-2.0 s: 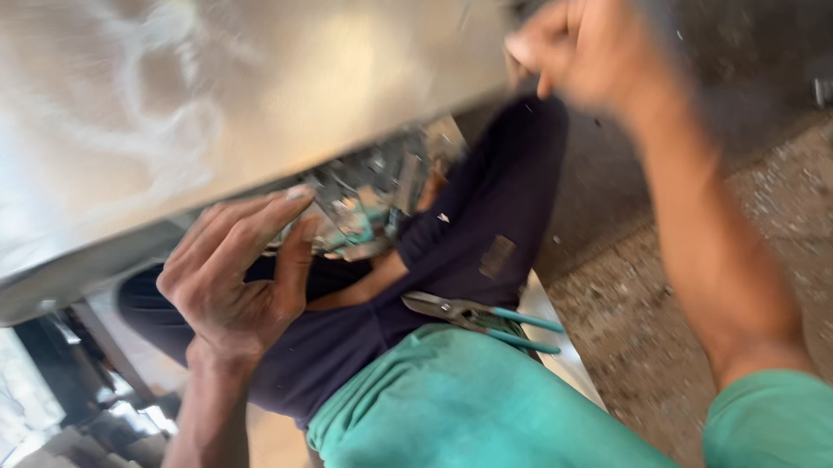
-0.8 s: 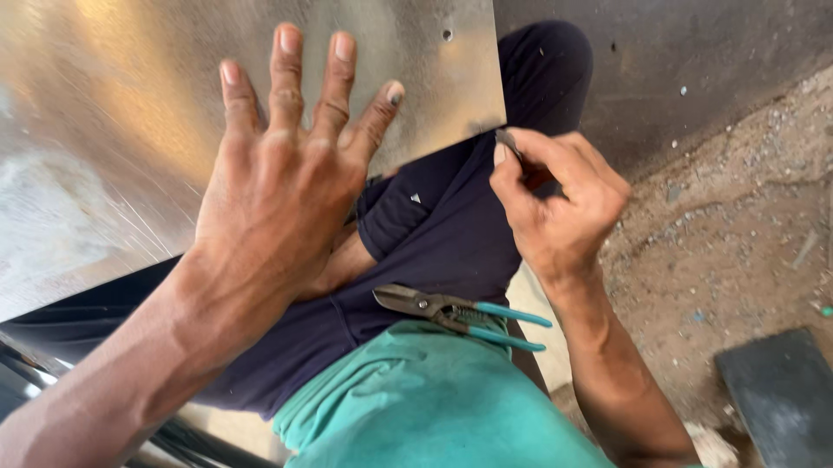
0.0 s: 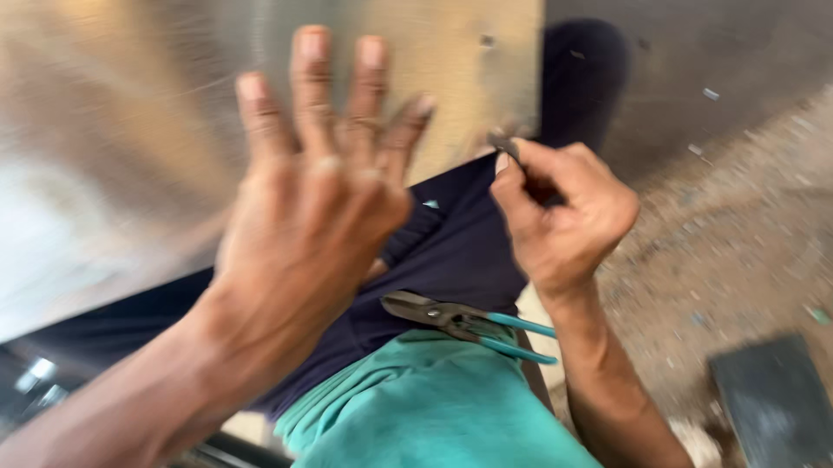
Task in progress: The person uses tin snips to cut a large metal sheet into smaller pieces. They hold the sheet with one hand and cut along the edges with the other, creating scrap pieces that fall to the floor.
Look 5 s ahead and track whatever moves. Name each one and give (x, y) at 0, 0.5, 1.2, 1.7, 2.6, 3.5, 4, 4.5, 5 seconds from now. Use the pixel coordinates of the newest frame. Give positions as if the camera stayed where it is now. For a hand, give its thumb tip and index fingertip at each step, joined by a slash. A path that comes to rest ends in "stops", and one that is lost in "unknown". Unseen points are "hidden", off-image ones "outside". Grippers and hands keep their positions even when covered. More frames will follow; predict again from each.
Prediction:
large galvanized metal sheet: (221, 117) (239, 126) (219, 146) (157, 171) (76, 266) (140, 143) (172, 137) (192, 125) (167, 148)
teal-handled tin snips: (462, 322) (462, 322) (462, 322) (471, 293) (288, 309) (405, 235) (406, 216) (406, 170) (441, 147)
small dark notched metal marking gauge: (505, 146) (578, 158) (499, 186) (477, 176) (425, 152) stops
left hand: (382, 219)/(428, 86) (368, 204)/(417, 106) (404, 266)/(451, 129) (248, 251)/(249, 216) (243, 331)/(269, 330) (324, 174)/(328, 153) (349, 187)/(352, 167) (371, 187)/(380, 167) (377, 235)/(378, 213)
right hand: (453, 158)/(459, 140) (601, 179)/(578, 154) (514, 203)/(529, 169) (521, 294)/(516, 271) (454, 296)/(424, 272) (420, 326)/(388, 268) (412, 289)/(393, 265) (413, 249)/(410, 222) (473, 217)/(468, 193)

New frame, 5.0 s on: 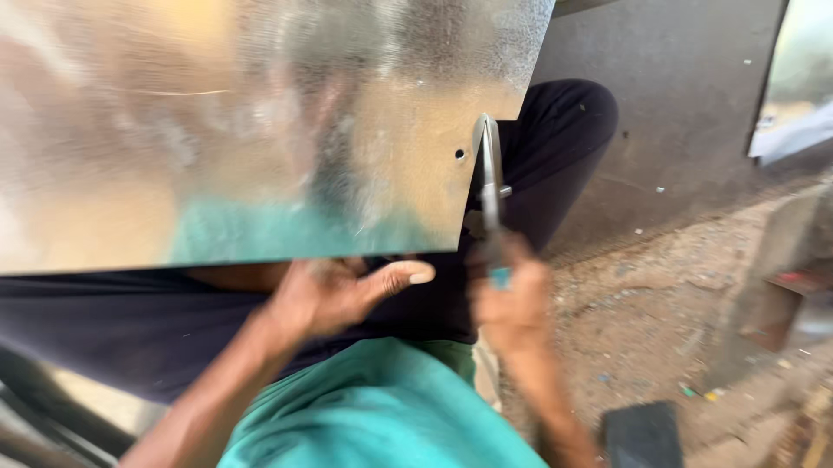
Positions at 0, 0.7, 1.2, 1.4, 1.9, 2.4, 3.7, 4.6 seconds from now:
large galvanized metal sheet: (254, 124) outside (187, 1) outside (163, 86) (119, 98) (175, 33) (123, 30)
teal-handled tin snips: (492, 214) (441, 211) (438, 208) (445, 255) (278, 313) (243, 283) (412, 219) (471, 272)
left hand: (401, 269)/(402, 248) (418, 129)/(424, 118) (425, 125)/(434, 110) (399, 147)/(404, 135) (216, 254)/(177, 192) (181, 263)/(138, 185) (376, 133)/(386, 116) outside
right hand: (477, 278)/(478, 255) (379, 292)/(364, 245) (371, 276)/(356, 252) (405, 318)/(389, 289) (435, 326)/(401, 283) (409, 297)/(402, 283) (393, 301)/(380, 275) (461, 323)/(448, 320)

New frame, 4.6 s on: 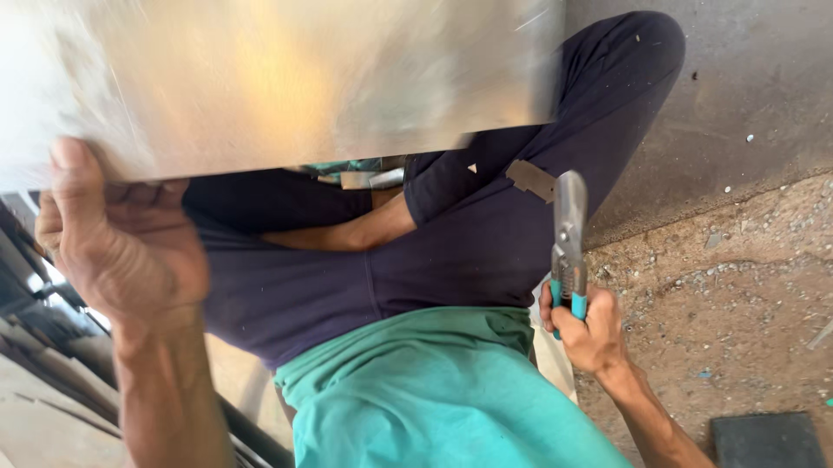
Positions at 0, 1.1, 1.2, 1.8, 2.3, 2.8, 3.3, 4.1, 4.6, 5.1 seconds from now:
large galvanized metal sheet: (280, 78) (279, 101) (272, 97) (263, 103) (320, 80) (287, 101) (269, 104) (184, 147) (161, 187) (186, 192)
teal-handled tin snips: (569, 254) (487, 180) (468, 189) (530, 185) (595, 228) (535, 202) (564, 220) (470, 243) (319, 209) (372, 208)
left hand: (105, 140)/(140, 109) (429, 118)/(435, 105) (440, 126)/(442, 110) (480, 101)/(479, 108) (446, 202)/(435, 151) (193, 238)/(203, 219) (280, 188)/(291, 180) (218, 225)/(239, 212) (242, 211)/(255, 189) (290, 199)/(304, 178)
right hand: (558, 312)/(543, 310) (478, 271)/(457, 229) (453, 291)/(440, 254) (550, 261)/(547, 253) (589, 285)/(566, 258) (537, 280)/(532, 282) (562, 297)/(535, 284) (516, 282)/(502, 273) (452, 240)/(428, 218) (449, 260)/(435, 243)

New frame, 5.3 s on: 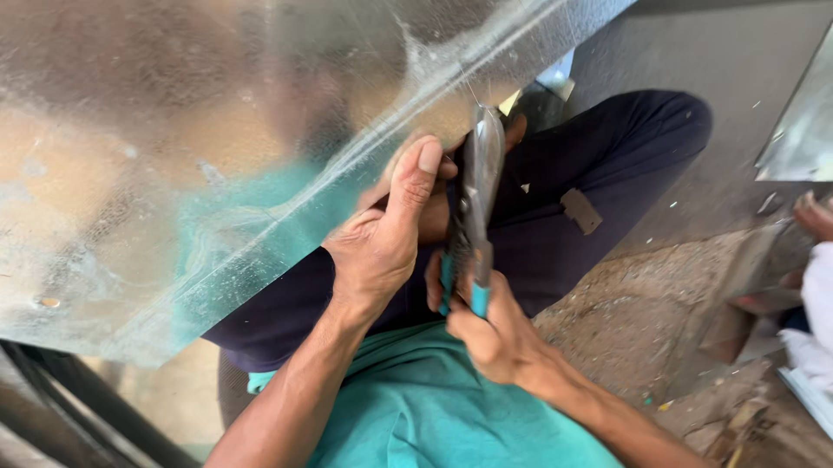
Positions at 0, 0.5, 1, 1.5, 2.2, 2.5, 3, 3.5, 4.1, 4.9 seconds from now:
large galvanized metal sheet: (241, 130) (216, 113) (195, 72) (182, 60) outside (98, 33) (263, 53) (295, 80) (265, 19) (273, 90)
teal-handled tin snips: (472, 221) (517, 194) (522, 310) (553, 360) stops
small dark notched metal marking gauge: (581, 211) (581, 211) (581, 211) (581, 211) (581, 211) (570, 186) (551, 146) (547, 100) (542, 48) (516, 105)
left hand: (426, 156)/(428, 128) (400, 119)/(404, 99) (463, 97)/(448, 87) (348, 223)/(331, 200) outside (136, 266)/(142, 255) (414, 164)/(427, 178) (413, 134)/(430, 166) (417, 137)/(429, 160) (413, 208)/(423, 161)
right hand: (462, 320)/(446, 296) (523, 229)/(531, 220) (539, 351)/(542, 320) (474, 149)/(474, 120) (416, 220)/(415, 234) (494, 118)/(493, 104) (558, 179)/(571, 159) (579, 119)/(553, 118) (564, 96)/(567, 70) (550, 221)/(535, 219)

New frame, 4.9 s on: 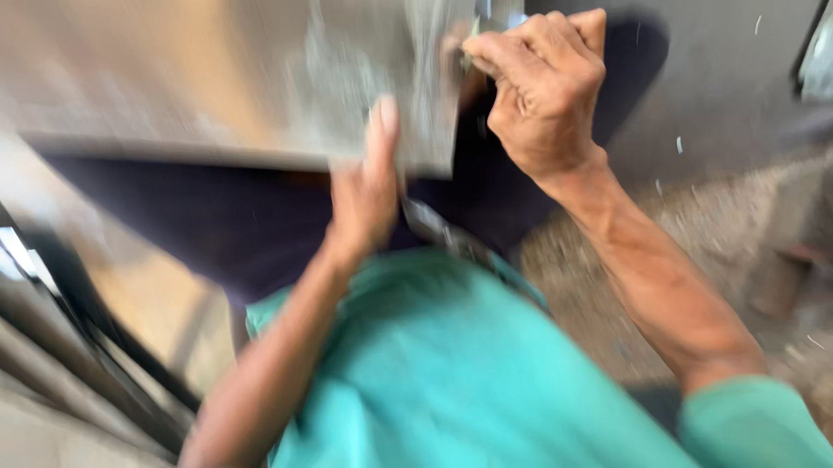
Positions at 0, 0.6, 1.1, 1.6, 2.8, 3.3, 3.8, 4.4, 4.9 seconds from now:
large galvanized metal sheet: (247, 78) (304, 65) (354, 45) (375, 47) (206, 27) (202, 36) (220, 44) (253, 13) (111, 52)
teal-handled tin snips: (466, 247) (469, 272) (515, 223) (510, 189) (360, 198) (363, 188) (317, 170) (398, 173) (372, 184)
small dark notched metal marking gauge: (471, 58) (524, 180) stops
left hand: (398, 178)/(401, 132) (381, 142)/(389, 146) (474, 100)/(482, 99) (476, 101)/(478, 93) (225, 205)/(235, 195) (226, 211)/(241, 207) (249, 201)/(261, 201) (207, 197)/(182, 187) (116, 246)/(155, 276)
right hand: (512, 160)/(495, 159) (519, 315)/(520, 285) (524, 300)/(495, 250) (501, 255)/(484, 248) (415, 254)/(379, 220) (416, 229)/(409, 226) (378, 227)/(359, 212) (458, 210)/(455, 206) (443, 214)/(415, 204)

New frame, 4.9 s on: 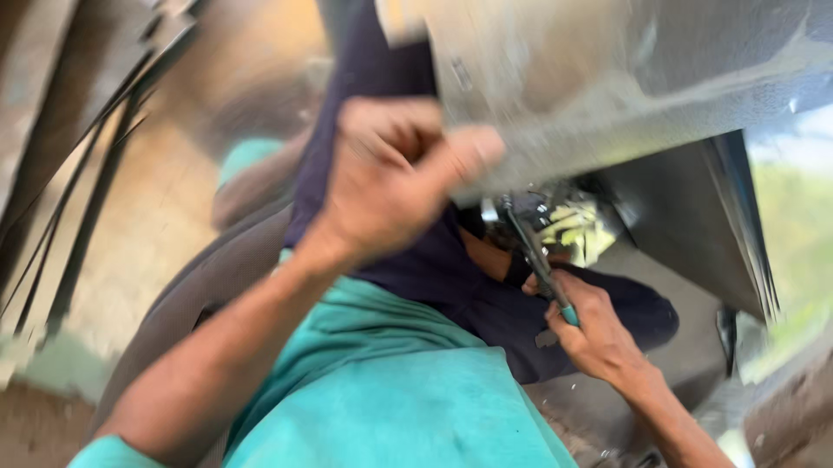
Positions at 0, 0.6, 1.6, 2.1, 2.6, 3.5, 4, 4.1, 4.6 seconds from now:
large galvanized metal sheet: (612, 72) (566, 59) (622, 129) (630, 132) (611, 111) (580, 129) (804, 47) (804, 47) outside
teal-handled tin snips: (536, 260) (539, 207) (550, 295) (551, 283) (571, 293) (565, 251) (498, 328) (490, 327) (459, 321)
left hand: (480, 158)/(440, 191) (413, 143)/(429, 103) (651, 232)/(639, 226) (633, 239)/(625, 228) (611, 218)/(603, 211) (534, 159)/(531, 157) (627, 288)/(635, 283) (648, 350)/(671, 339) outside
right hand: (562, 324)/(540, 297) (575, 274)/(553, 251) (535, 345)/(530, 288) (536, 321)/(530, 302) (564, 310)/(553, 300) (586, 319)/(579, 312) (512, 354)/(517, 337) (510, 268)/(500, 270) (548, 272)/(552, 253)

